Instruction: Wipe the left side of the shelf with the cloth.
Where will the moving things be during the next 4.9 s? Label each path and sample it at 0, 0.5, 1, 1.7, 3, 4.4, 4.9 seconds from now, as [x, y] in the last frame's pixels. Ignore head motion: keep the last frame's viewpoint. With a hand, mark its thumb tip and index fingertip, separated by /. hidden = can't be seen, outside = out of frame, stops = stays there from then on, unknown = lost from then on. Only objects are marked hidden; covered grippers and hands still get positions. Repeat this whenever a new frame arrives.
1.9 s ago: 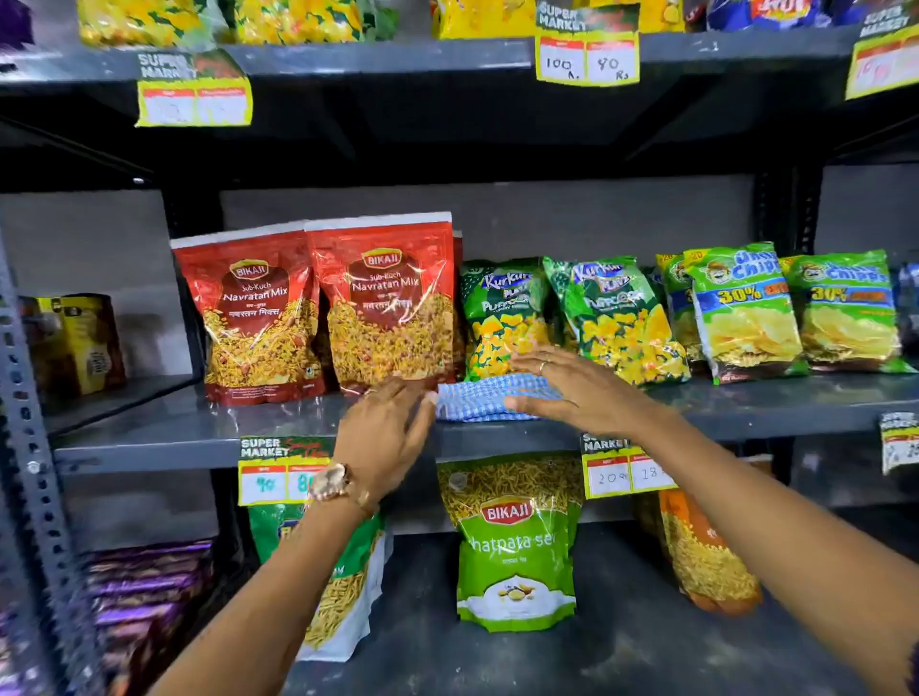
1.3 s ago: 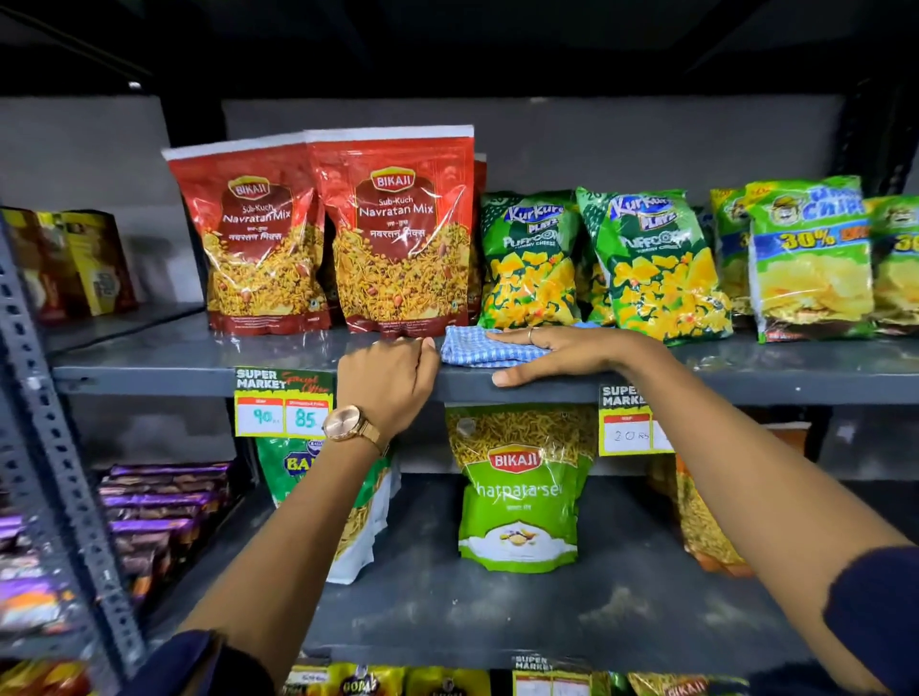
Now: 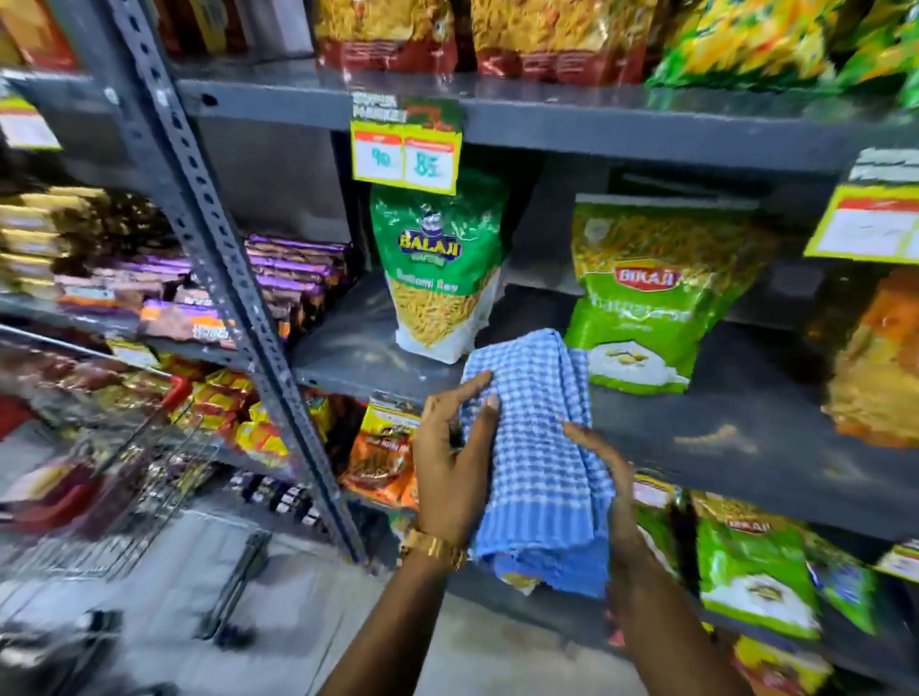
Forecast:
blue checkered cloth: [537, 456] [408, 375] [333, 329] [382, 310] [361, 333] [341, 359] [353, 335]
left hand: [492, 400]/[492, 378] [294, 311]/[265, 268] [258, 250]/[204, 202] stops

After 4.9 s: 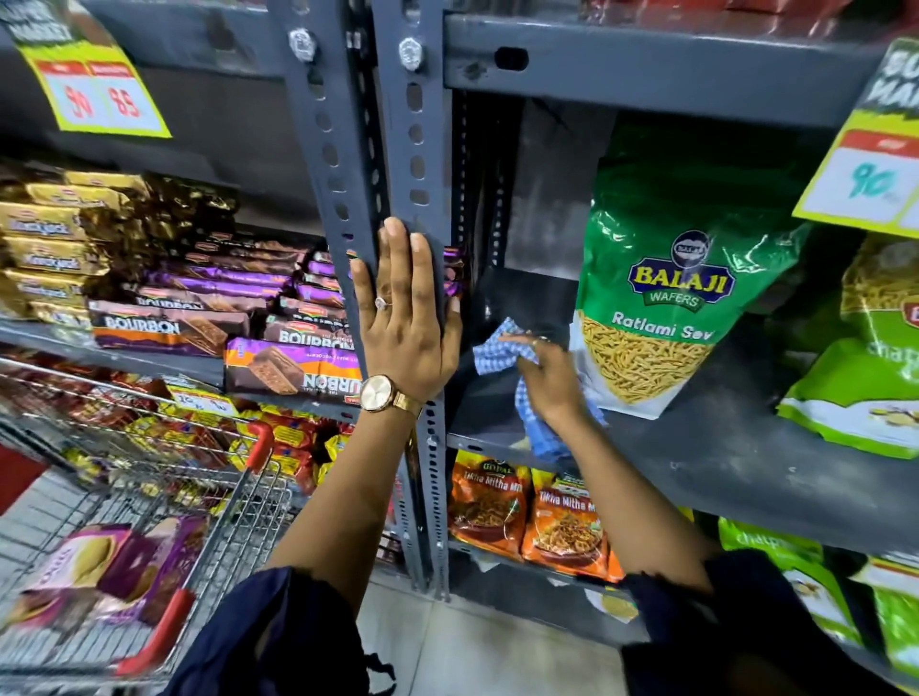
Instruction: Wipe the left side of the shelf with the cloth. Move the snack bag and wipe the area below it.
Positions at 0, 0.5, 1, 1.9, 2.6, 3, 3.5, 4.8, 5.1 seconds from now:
blue checkered cloth: [528, 387] [520, 344] [522, 380] [573, 435] [588, 440] [723, 501] [753, 455] [726, 423] [777, 494]
left hand: [451, 289]/[413, 229] [450, 293]/[411, 232] [448, 293]/[413, 232] [444, 288]/[400, 233] [490, 350]/[461, 290] [575, 434]/[570, 413] [559, 403]/[535, 382] [562, 391]/[539, 373] [562, 391]/[540, 371]
right hand: [520, 362]/[506, 344] [519, 310]/[503, 297] [506, 363]/[505, 353] [552, 424]/[521, 405] [566, 427]/[542, 413] [713, 467]/[697, 473] [739, 420]/[746, 403] [710, 396]/[705, 373] [768, 446]/[750, 441]

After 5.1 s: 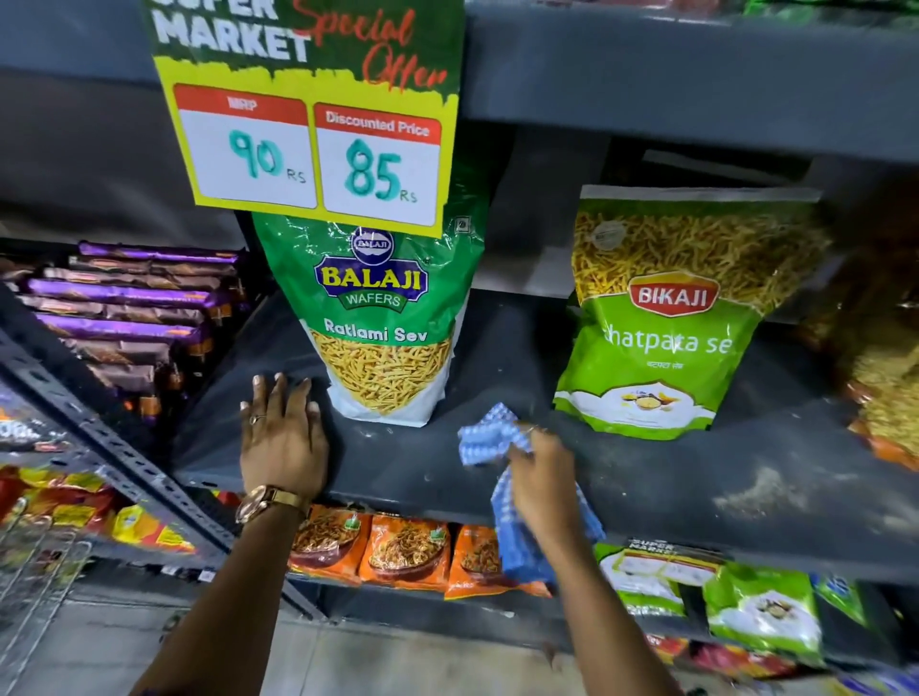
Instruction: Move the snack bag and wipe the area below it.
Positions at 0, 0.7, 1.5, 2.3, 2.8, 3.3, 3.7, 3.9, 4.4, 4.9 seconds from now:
blue checkered cloth: [523, 495] [520, 487] [539, 536] [652, 500] [611, 486] [624, 484] [732, 510] [685, 467] [734, 468] [840, 522]
light green Bikaji Chatpata Sev bag: [669, 316] [669, 316] [669, 316] [669, 316] [669, 316] [646, 315] [652, 317] [662, 318] [677, 320] [698, 322]
left hand: [309, 408]/[302, 385] [304, 409]/[294, 388] [312, 408]/[298, 386] [360, 449]/[356, 417] [593, 398]/[543, 341] [605, 409]/[583, 361] [622, 411]/[583, 354] [619, 405]/[593, 355] [632, 408]/[595, 357] [632, 411]/[577, 367]
right hand: [513, 446]/[506, 441] [504, 459]/[481, 432] [517, 511]/[489, 501] [641, 460]/[622, 454] [609, 486]/[592, 475] [628, 459]/[592, 461] [724, 500]/[683, 504] [708, 459]/[645, 459] [745, 457]/[690, 449] [814, 497]/[798, 476]

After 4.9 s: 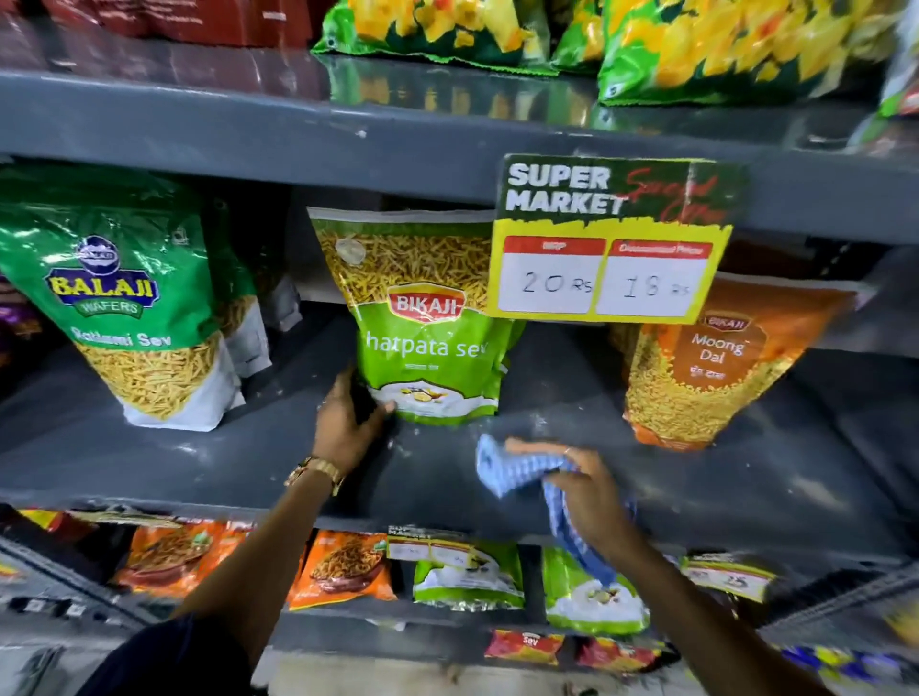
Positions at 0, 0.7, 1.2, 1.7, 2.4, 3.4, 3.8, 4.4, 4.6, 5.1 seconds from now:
blue checkered cloth: [549, 495] [565, 389] [565, 414] [584, 511] [508, 467] [479, 445] [418, 454] [362, 421] [388, 467] [517, 445]
light green Bikaji Chatpata Sev bag: [425, 321] [432, 326] [432, 326] [432, 326] [432, 326] [395, 275] [405, 278] [396, 272] [411, 293] [423, 306]
left hand: [400, 407]/[364, 370] [395, 396]/[356, 353] [396, 397]/[359, 359] [396, 400]/[356, 364] [386, 408]/[354, 380] [393, 350]/[351, 308] [399, 350]/[364, 304] [386, 343]/[352, 293] [398, 366]/[365, 318] [416, 375]/[381, 330]
right hand: [538, 475]/[513, 456] [537, 355]/[555, 340] [538, 398]/[529, 366] [561, 498]/[523, 469] [514, 459]/[454, 442] [447, 441]/[424, 411] [402, 462]/[354, 450] [332, 431]/[303, 420] [391, 478]/[332, 484] [480, 440]/[458, 427]

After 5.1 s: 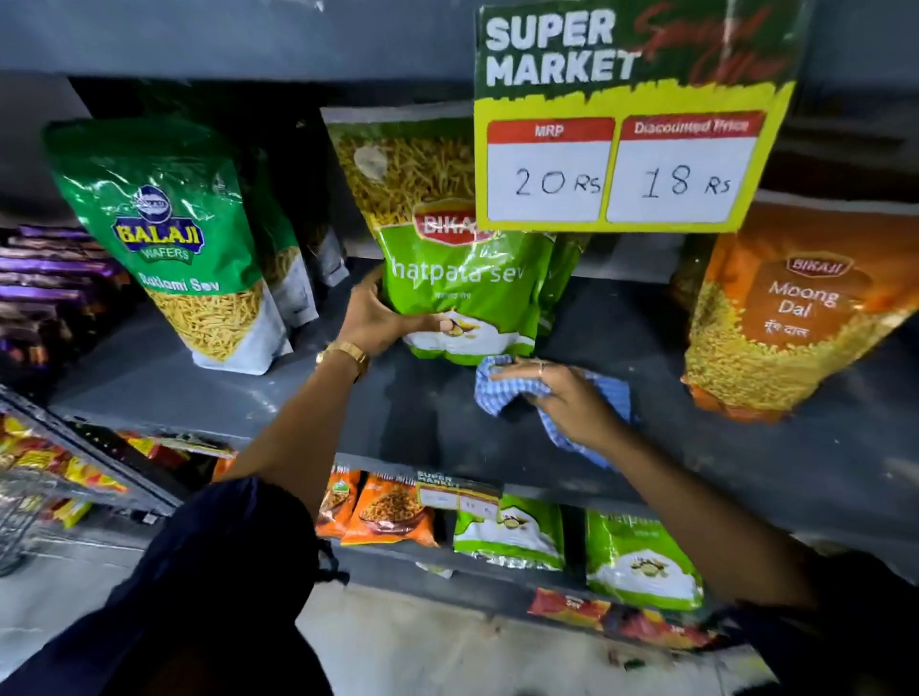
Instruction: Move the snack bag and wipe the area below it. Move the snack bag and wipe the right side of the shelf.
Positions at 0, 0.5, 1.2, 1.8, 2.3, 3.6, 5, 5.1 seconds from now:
blue checkered cloth: [553, 402] [509, 439] [560, 474] [360, 396] [343, 505] [622, 354] [717, 482] [753, 519]
light green Bikaji Chatpata Sev bag: [454, 250] [469, 263] [485, 282] stops
left hand: [447, 324]/[416, 279] [460, 336]/[436, 288] [316, 389]/[323, 374] [233, 409]/[259, 390] [240, 415]/[264, 393] [456, 391]/[397, 365] [600, 479]/[571, 436] [606, 477]/[576, 431]
right hand: [513, 394]/[491, 380] [472, 451]/[449, 432] [524, 458]/[506, 425] [340, 369]/[326, 347] [319, 501]/[281, 477] [614, 319]/[623, 316] [680, 473]/[641, 444] [722, 511]/[674, 482]

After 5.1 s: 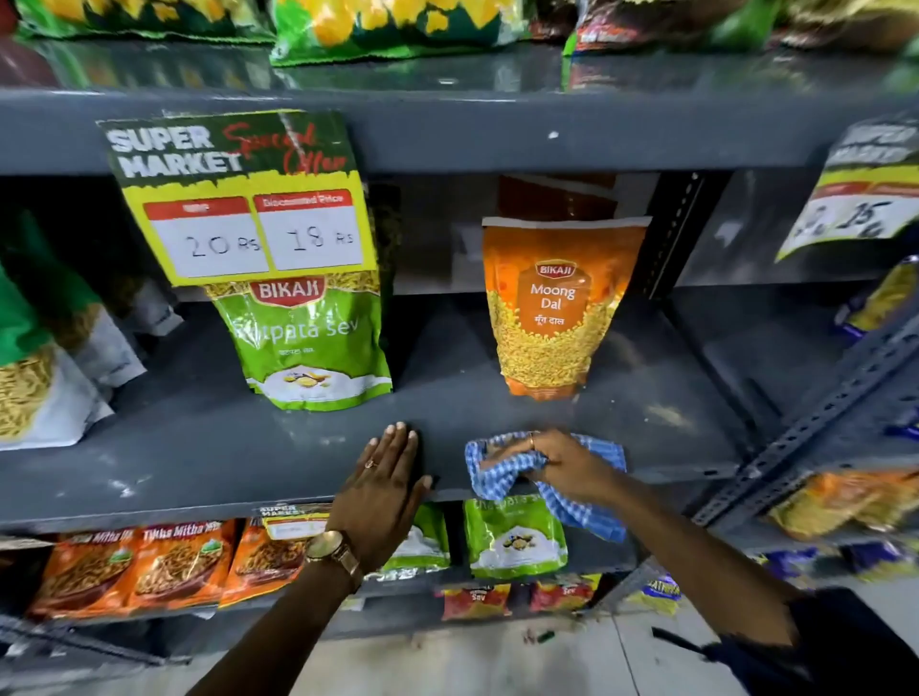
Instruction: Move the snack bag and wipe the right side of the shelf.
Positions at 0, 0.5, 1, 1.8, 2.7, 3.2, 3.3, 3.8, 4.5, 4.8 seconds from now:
blue checkered cloth: [546, 476] [600, 454] [692, 439] [627, 328] [692, 452] [678, 377] [658, 357] [643, 343] [674, 499] [669, 423]
left hand: [428, 470]/[410, 435] [476, 427]/[452, 392] [487, 425]/[452, 394] [477, 416]/[452, 392] [481, 426]/[456, 387] [486, 421]/[454, 389] [481, 419]/[452, 393] [476, 421]/[451, 394] [482, 428]/[454, 387] [482, 427]/[454, 386]
right hand: [525, 476]/[486, 460] [592, 452]/[544, 435] [679, 390]/[691, 383] [592, 308]/[584, 305] [677, 452]/[629, 423] [650, 345]/[641, 337] [620, 326]/[616, 325] [596, 340]/[584, 327] [651, 487]/[605, 460] [644, 393]/[609, 368]

